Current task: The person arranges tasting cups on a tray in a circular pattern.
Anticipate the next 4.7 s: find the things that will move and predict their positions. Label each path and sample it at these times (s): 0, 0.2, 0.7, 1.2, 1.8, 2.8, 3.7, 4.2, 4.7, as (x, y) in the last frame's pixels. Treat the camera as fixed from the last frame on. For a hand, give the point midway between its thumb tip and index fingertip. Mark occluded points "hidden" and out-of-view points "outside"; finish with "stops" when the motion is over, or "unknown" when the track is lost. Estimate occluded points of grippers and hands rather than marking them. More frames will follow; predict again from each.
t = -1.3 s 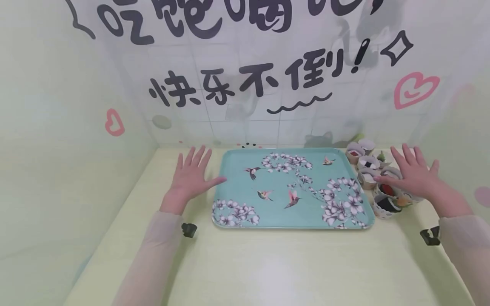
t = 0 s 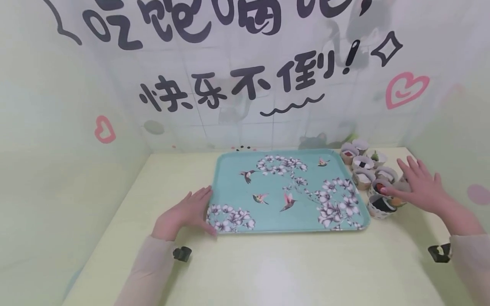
paper cup with black seaweed rice ball: (381, 207) (381, 207) (381, 207) (381, 207) (384, 204) (384, 204) (386, 199) (368, 185) (329, 163)
right hand: (384, 173) (386, 176) (391, 190) (390, 205) (380, 203) (379, 205) (383, 198) (365, 185) (324, 162)

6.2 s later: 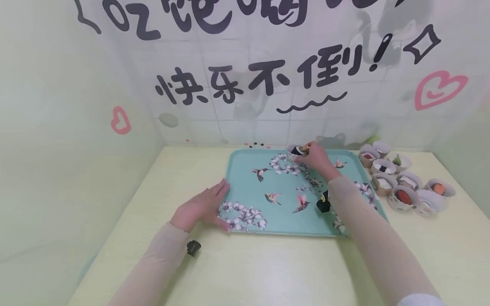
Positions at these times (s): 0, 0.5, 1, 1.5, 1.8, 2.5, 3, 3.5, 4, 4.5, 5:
right hand: (295, 153) (310, 151) (333, 155) (357, 160) (376, 167) (409, 183) (433, 193) (434, 204) (428, 204) (423, 203) (424, 199)

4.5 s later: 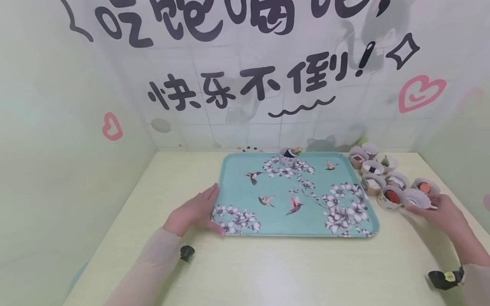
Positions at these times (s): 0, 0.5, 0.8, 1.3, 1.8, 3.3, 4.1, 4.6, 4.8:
paper cup with white contents: (416, 201) (416, 202) (418, 200) (421, 196) (422, 190) (341, 165) (315, 164) (309, 165) (307, 165)
right hand: (410, 202) (411, 197) (414, 197) (409, 189) (416, 187) (329, 164) (307, 161) (302, 163) (300, 163)

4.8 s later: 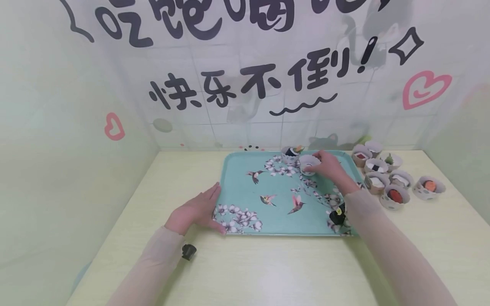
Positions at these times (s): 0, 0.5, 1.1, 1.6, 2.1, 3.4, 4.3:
right hand: (302, 162) (299, 162) (301, 160) (308, 158) (315, 160) (347, 164) (376, 172)

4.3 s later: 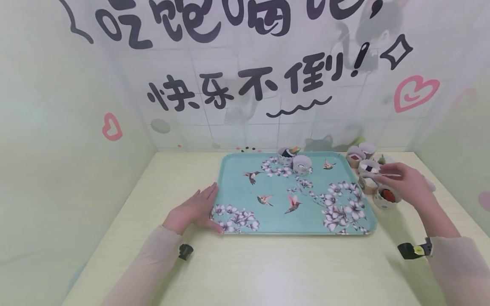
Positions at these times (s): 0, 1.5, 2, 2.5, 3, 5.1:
right hand: (370, 172) (392, 189) (391, 193) (388, 195) stops

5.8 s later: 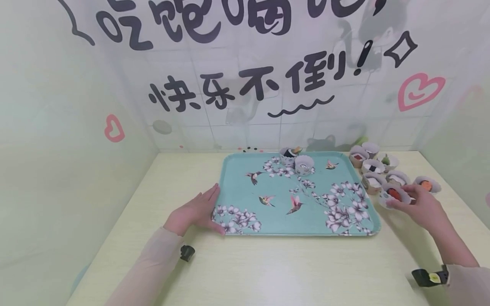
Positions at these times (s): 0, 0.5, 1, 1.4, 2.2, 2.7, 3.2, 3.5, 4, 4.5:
paper cup with red sushi: (394, 196) (390, 195) (385, 194) (378, 193) (354, 187) (340, 181) (330, 178) (325, 177) (319, 178) (315, 178)
right hand: (387, 195) (383, 194) (377, 193) (371, 193) (345, 185) (332, 179) (322, 176) (317, 176) (311, 176) (307, 175)

